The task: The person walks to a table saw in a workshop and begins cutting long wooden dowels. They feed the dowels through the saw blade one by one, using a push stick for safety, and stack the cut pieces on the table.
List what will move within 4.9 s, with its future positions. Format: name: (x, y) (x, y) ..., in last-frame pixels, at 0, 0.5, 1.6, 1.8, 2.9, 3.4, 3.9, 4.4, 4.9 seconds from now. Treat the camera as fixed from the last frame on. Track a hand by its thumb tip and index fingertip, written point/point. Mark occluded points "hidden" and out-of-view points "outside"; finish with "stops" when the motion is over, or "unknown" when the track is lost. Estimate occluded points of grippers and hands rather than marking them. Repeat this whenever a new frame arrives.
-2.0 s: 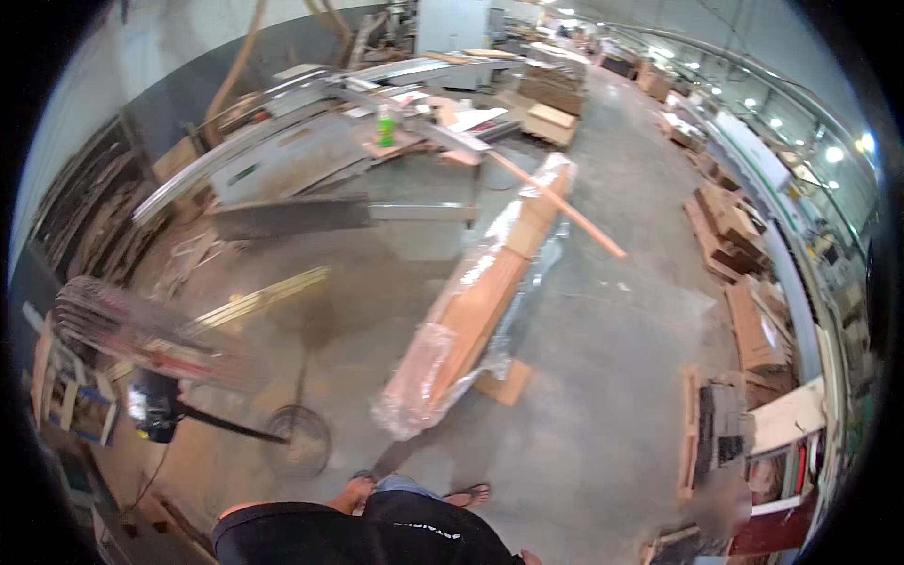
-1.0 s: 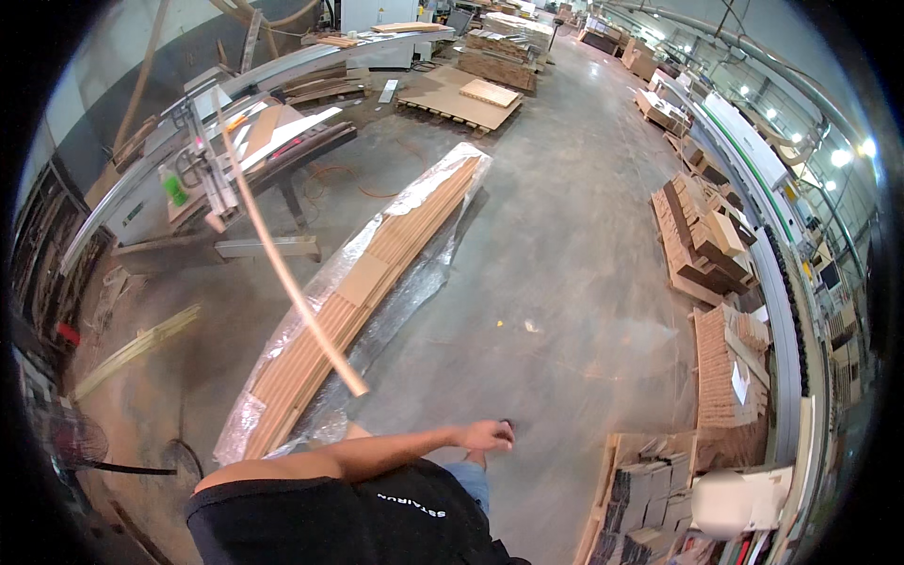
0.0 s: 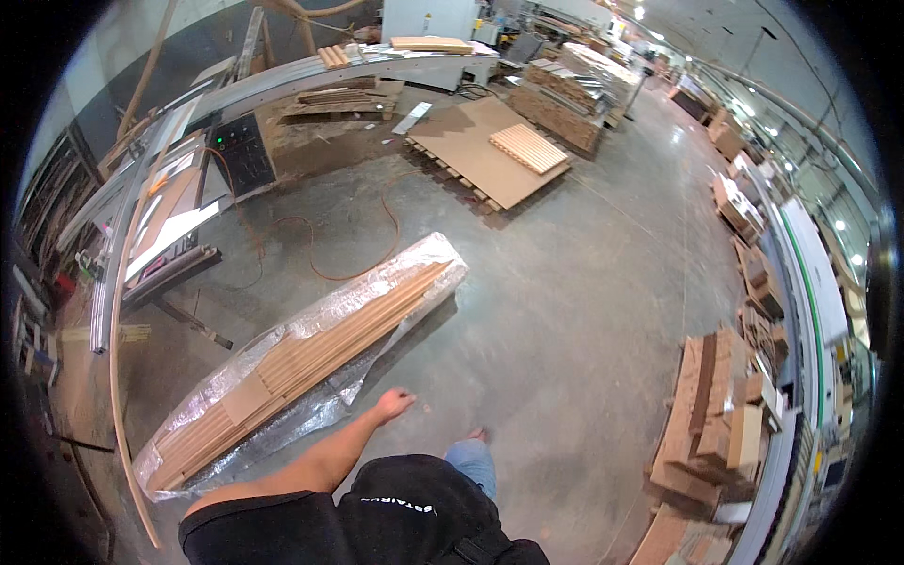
long wooden dowel: (116, 325) (116, 325) (116, 325) (116, 325) (116, 325) (116, 325) (116, 325) (116, 325) (151, 174)
left hand: (414, 399)/(410, 400) (434, 326)/(432, 335) (405, 204)/(408, 210) (393, 195)/(398, 200) (241, 152)/(240, 159) (178, 147)/(176, 153) (181, 159)/(182, 166) (168, 161)/(165, 167) (153, 183)/(149, 186)
right hand: (486, 513)/(479, 518) (606, 322)/(602, 330) (490, 150)/(493, 156) (447, 125)/(448, 128) (244, 116)/(243, 119) (203, 125)/(202, 128) (171, 146)/(167, 147) (175, 147)/(169, 146) (173, 140)/(168, 138)

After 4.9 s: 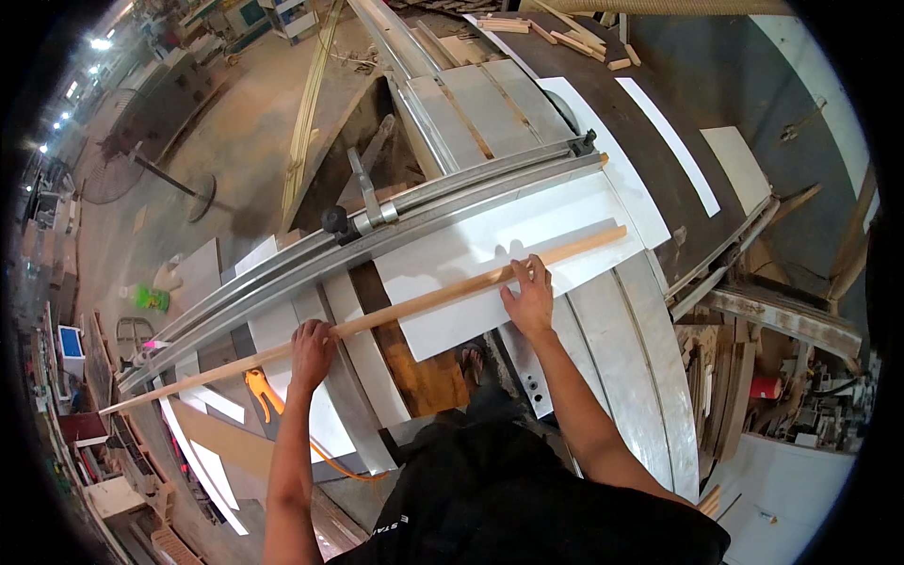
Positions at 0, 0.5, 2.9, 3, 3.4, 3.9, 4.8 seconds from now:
long wooden dowel: (346, 328) (347, 342) hidden hidden (579, 109) (595, 253) (615, 190)
right hand: (505, 290)/(515, 263) (620, 239)/(626, 246) unknown

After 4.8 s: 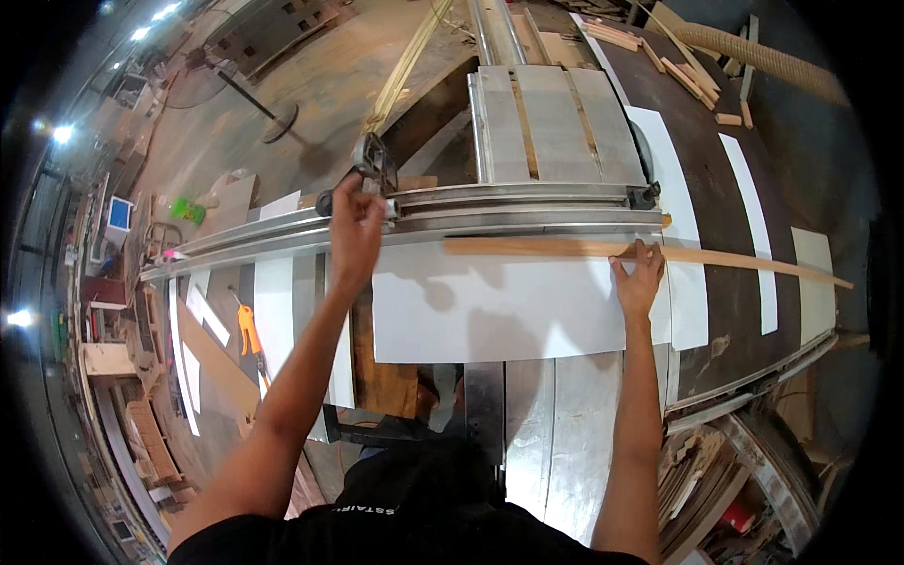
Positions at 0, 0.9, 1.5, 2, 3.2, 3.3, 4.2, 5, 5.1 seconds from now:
long wooden dowel: (671, 253) (683, 253) (676, 254) (672, 252) (662, 259) (665, 261) (655, 252) (663, 234) (667, 237)
metal flip stop: (374, 167) (368, 176) (369, 241) stops
left hand: (384, 197)/(357, 173) (341, 160)/(336, 160) (441, 303)/(428, 268) (515, 259)/(506, 205) (513, 264)/(512, 220) (513, 264)/(513, 217) (523, 259)/(512, 204) (529, 254)/(514, 203) (531, 254)/(519, 203)
right hand: (614, 262)/(639, 241) (629, 272)/(640, 244) (695, 268)/(705, 244) (692, 267)/(704, 252) (684, 274)/(698, 253) (682, 276)/(694, 253) (699, 266)/(707, 249) (701, 249)/(710, 235) (700, 250)/(710, 235)

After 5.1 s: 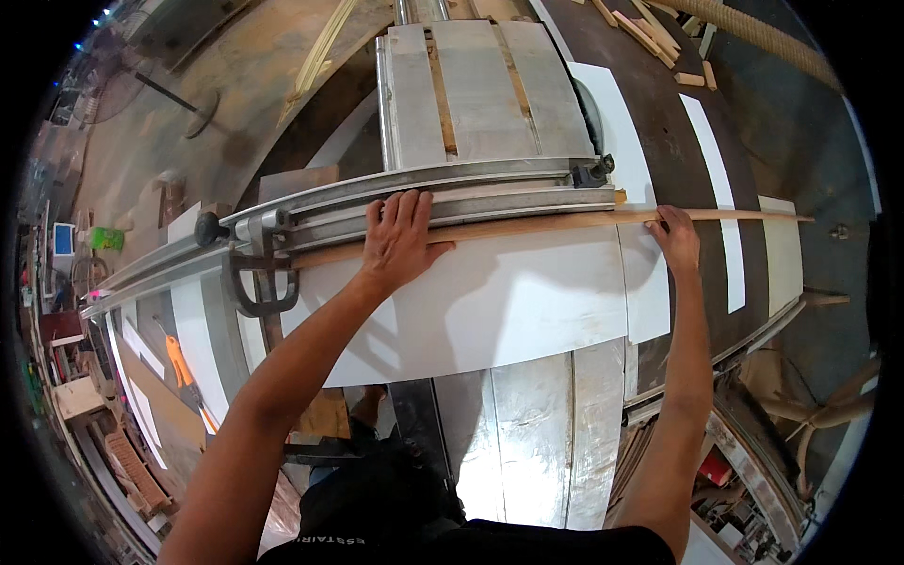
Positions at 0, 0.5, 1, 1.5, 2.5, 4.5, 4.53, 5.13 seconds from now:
long wooden dowel: (610, 218) (609, 216) (605, 217) (610, 216) (614, 215) (717, 217) stops
sliding saw table with crosscut fence: (305, 288) (303, 287) (307, 283) (318, 281) (323, 279) (328, 277) stops
left hand: (448, 249)/(427, 194) (530, 240)/(510, 186) (533, 237)/(520, 185) (529, 236)/(515, 182) stops
right hand: (650, 226)/(660, 209) (649, 227)/(660, 207) (669, 228)/(675, 206) (684, 222)/(686, 205) (681, 222)/(681, 202) (681, 224)/(681, 204) stops

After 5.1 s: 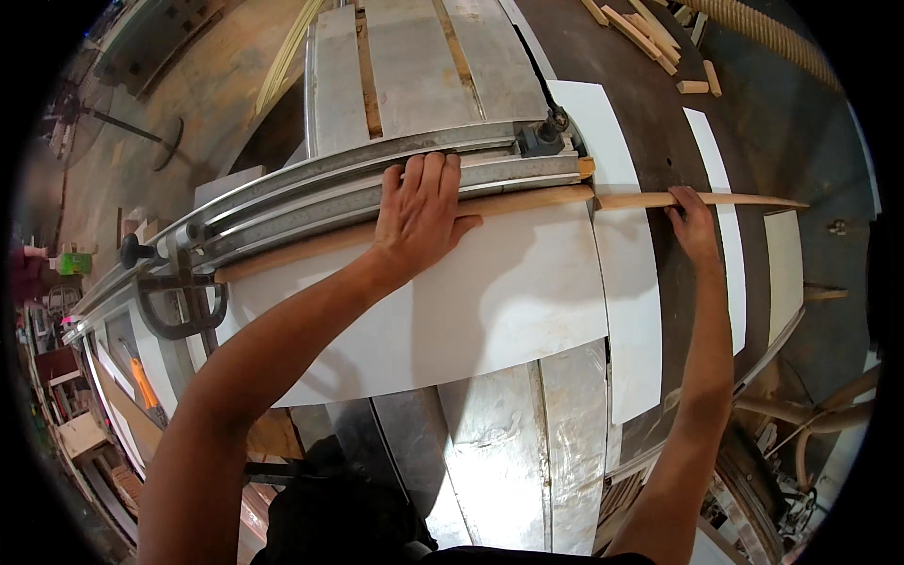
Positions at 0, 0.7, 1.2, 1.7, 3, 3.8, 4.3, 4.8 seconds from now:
long wooden dowel: (713, 199) (713, 238) (701, 245) (550, 256) (514, 204) (541, 201) stops
short cut wooden dowel: (403, 226) (392, 219) (384, 222) (419, 330) (420, 362) stops
sliding saw table with crosscut fence: (240, 297) (226, 311) (220, 321) (221, 317) (221, 317) (223, 303) (226, 303) (231, 302)
left hand: (475, 224)/(453, 159) (467, 219)/(459, 159) (409, 261)/(421, 222) (445, 368)/(450, 342) (343, 255)/(319, 202) (496, 223)/(473, 161) (487, 223)/(467, 161) (483, 223)/(466, 160)
right hand: (670, 209)/(673, 187) (654, 292)/(664, 257) (651, 294)/(663, 257) (427, 308)/(446, 271) (660, 194)/(665, 178) (640, 201)/(651, 180) (653, 196)/(662, 177) (650, 197)/(661, 176)

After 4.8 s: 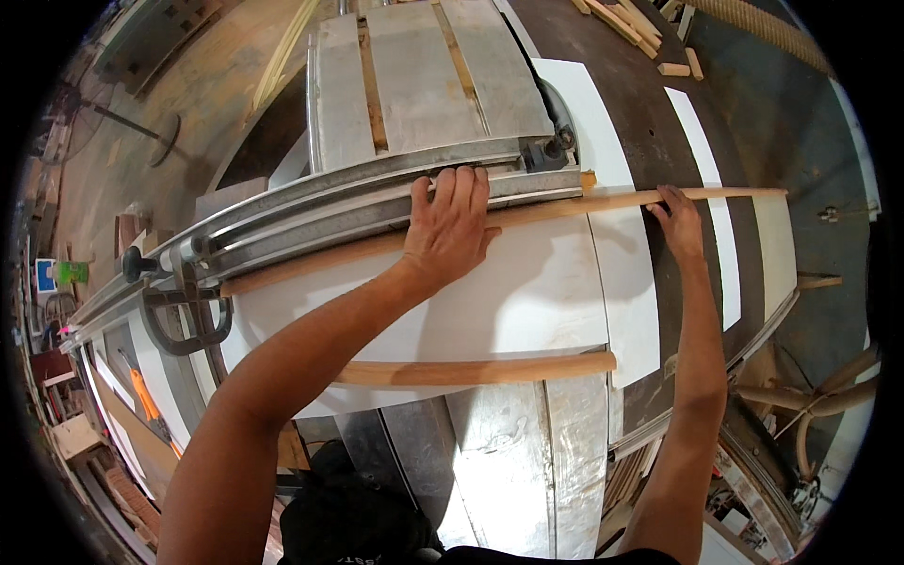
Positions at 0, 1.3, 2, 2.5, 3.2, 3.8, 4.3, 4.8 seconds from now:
long wooden dowel: (544, 210) (698, 195) (697, 197) (698, 214) (698, 257) (506, 233) (507, 215) (492, 214)
short cut wooden dowel: hidden (408, 239) (409, 236) (403, 237) (395, 245) (406, 358) (399, 366) (399, 366)
sliding saw table with crosscut fence: (244, 308) (247, 306) (249, 304) (243, 308) (227, 322) stops
left hand: (494, 233)/(479, 172) (495, 232)/(479, 172) (492, 230)/(476, 169) (494, 228)/(479, 171) (429, 271)/(434, 234) (444, 400)/(442, 352) (413, 251)/(389, 191) (398, 243)/(402, 188)
right hand: (652, 207)/(662, 186) (652, 207)/(661, 186) (650, 207)/(659, 187) (658, 249)/(669, 219) (648, 304)/(665, 269) (385, 272)/(404, 241) (655, 210)/(662, 185) (652, 198)/(660, 184)

